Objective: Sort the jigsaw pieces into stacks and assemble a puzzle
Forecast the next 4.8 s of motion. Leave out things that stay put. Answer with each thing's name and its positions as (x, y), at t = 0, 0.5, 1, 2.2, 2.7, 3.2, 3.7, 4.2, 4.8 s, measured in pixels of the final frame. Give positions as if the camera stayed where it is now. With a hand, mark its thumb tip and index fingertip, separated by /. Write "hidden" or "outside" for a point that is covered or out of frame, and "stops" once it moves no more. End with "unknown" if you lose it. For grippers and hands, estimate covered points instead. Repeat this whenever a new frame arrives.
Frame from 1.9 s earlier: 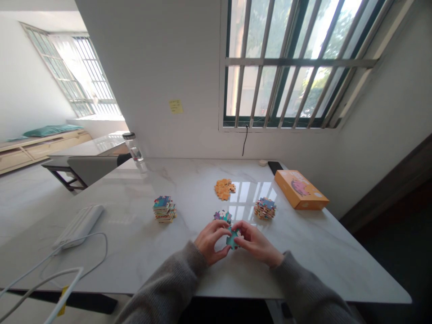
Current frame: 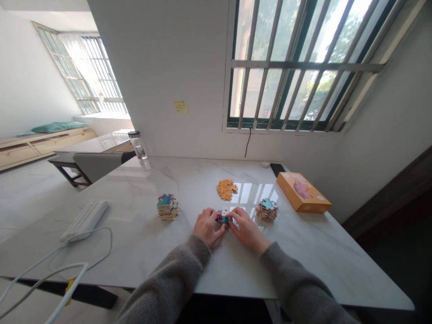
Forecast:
purple, teal and white jigsaw piece: (223, 218) (229, 221) (226, 225) (166, 197) stops
teal jigsaw piece with mauve tabs: hidden hidden hidden (224, 217) (225, 217) (228, 221) (270, 202) stops
left hand: (222, 224)/(221, 218) (222, 233)/(226, 226) (219, 236)/(223, 228) (196, 215)/(199, 211) (223, 224)/(224, 216) (222, 227)/(223, 223) (222, 226)/(222, 216) (222, 224)/(222, 218) (223, 221)/(224, 218)
right hand: (231, 222)/(225, 219) (234, 216)/(231, 209) (232, 219)/(229, 211) (235, 219)/(230, 213) (235, 222)/(228, 213) (231, 225)/(228, 216) (273, 205)/(275, 200) (258, 214)/(254, 209) (237, 226)/(232, 217)

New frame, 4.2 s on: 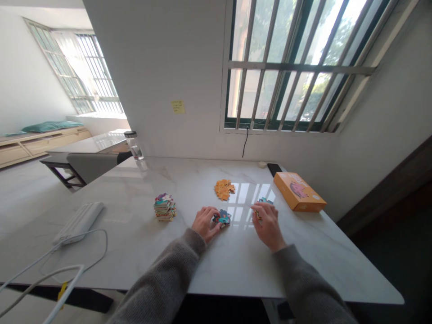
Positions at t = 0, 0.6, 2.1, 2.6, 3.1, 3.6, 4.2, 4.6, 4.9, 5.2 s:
slate blue and teal jigsaw piece: (224, 216) (223, 216) (264, 204) stops
dark teal and orange jigsaw piece: hidden hidden (225, 218) (227, 226) (183, 205) (163, 198) stops
left hand: (220, 223)/(220, 217) (220, 221)/(221, 218) (221, 226)/(223, 218) (222, 233)/(228, 225) (180, 214)/(185, 205) (157, 206)/(162, 197) (222, 225)/(221, 215) (219, 225)/(221, 218) (220, 227)/(220, 220) (222, 232)/(220, 224)
right hand: (255, 213)/(251, 209) (235, 226)/(230, 217) (260, 208)/(259, 202) (233, 223)/(230, 218) (234, 226)/(229, 217) (234, 227)/(229, 218) (236, 227)/(228, 221) (236, 226)/(228, 219) (236, 225)/(229, 217) (231, 230)/(227, 218)

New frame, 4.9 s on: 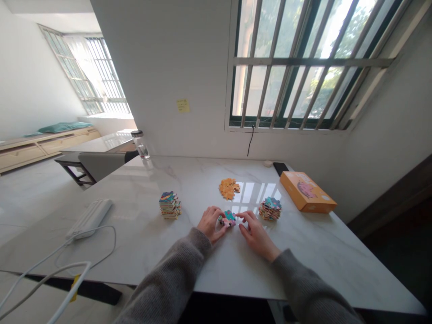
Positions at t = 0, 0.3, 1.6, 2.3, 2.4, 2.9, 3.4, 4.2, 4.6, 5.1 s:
teal and pink jigsaw piece: (228, 217) (232, 222) (273, 202) hidden hidden hidden hidden hidden hidden hidden
turquoise jigsaw piece: hidden hidden (231, 219) (274, 200) stops
purple and green jigsaw piece: hidden hidden hidden (227, 217) (227, 217) (228, 217) (231, 224) (166, 196) stops
left hand: (225, 226)/(224, 219) (227, 231)/(225, 223) (227, 228)/(221, 225) (224, 227)/(224, 216) (224, 227)/(224, 216) (224, 223)/(224, 219) (225, 232)/(231, 226) (163, 202)/(165, 196) (183, 202)/(180, 187) (183, 196)/(181, 199)
right hand: (241, 225)/(234, 216) (236, 230)/(232, 218) (245, 225)/(242, 211) (274, 203)/(276, 199) (274, 204)/(275, 200) (244, 222)/(239, 213) (237, 223)/(234, 213) (241, 225)/(236, 214) stops

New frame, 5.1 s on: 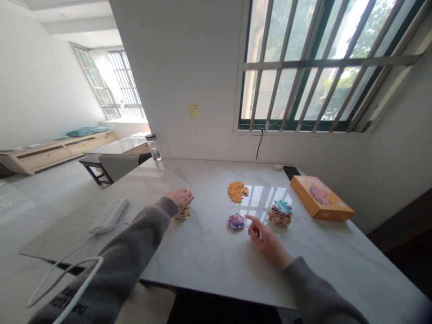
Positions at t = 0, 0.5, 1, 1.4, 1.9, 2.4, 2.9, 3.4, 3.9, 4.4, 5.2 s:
purple and magenta jigsaw piece: (236, 220) (236, 220) (237, 219) (240, 229) (239, 227) (236, 247) (236, 243) (235, 236) (184, 196) (180, 196) (179, 195)
left hand: (193, 197)/(190, 200) (220, 214)/(221, 208) (234, 227)/(236, 219) (234, 236)/(236, 229) (235, 238)/(239, 233) (234, 255)/(234, 237) (233, 246)/(232, 241) (230, 245)/(232, 239) (178, 204)/(181, 199) (173, 202)/(177, 198) (236, 231)/(236, 223)
right hand: (250, 230)/(244, 218) (250, 229)/(244, 218) (250, 230)/(243, 218) (244, 235)/(241, 225) (244, 234)/(242, 230) (242, 248)/(241, 239) (244, 244)/(244, 245) (245, 241)/(241, 241) (248, 235)/(241, 229) (248, 234)/(240, 230) (248, 232)/(242, 222)

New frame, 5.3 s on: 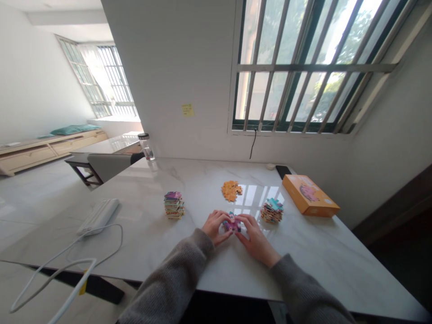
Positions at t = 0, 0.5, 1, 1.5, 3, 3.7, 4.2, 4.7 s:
pink and lilac jigsaw piece: (234, 225) (274, 203) stops
dark blue jigsaw piece: hidden (231, 220) (231, 220) (235, 224) (173, 195) stops
pink and dark purple jigsaw piece: hidden hidden hidden hidden (230, 220) (232, 226) (233, 228) (229, 225)
left hand: (231, 231)/(231, 224) (227, 230)/(230, 220) (228, 228)/(229, 220) (229, 231)/(232, 224) (194, 209)/(196, 205) (225, 232)/(230, 222) (225, 235)/(230, 225) (223, 233)/(228, 227)
right hand: (238, 231)/(234, 221) (272, 206)/(274, 201) (273, 205)/(273, 202) (239, 221)/(238, 218) (243, 224)/(237, 218) (239, 228)/(234, 219) (235, 233)/(233, 224) (237, 231)/(234, 218)

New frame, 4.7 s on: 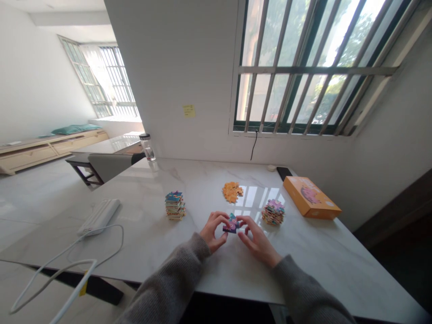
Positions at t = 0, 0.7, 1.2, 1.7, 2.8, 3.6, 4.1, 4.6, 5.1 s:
pink and dark purple jigsaw piece: (231, 227) (173, 195) (175, 197) (175, 197) (175, 197) (175, 197) (175, 197) hidden hidden
blue and teal jigsaw edge piece: hidden (232, 221) (232, 221) (232, 221) (232, 222) (235, 228) (224, 224) (173, 194) (174, 197)
left hand: (224, 235)/(229, 229) (170, 200)/(171, 197) (182, 199)/(181, 189) (184, 196)/(185, 197) (232, 231)/(232, 220) (229, 235)/(232, 227) (215, 232)/(220, 224) (166, 198)/(170, 193) (169, 202)/(175, 197)
right hand: (239, 233)/(236, 220) (242, 228)/(241, 212) (243, 228)/(242, 212) (243, 228)/(241, 211) (243, 228)/(238, 220) (239, 233)/(236, 221) (243, 228)/(240, 214) stops

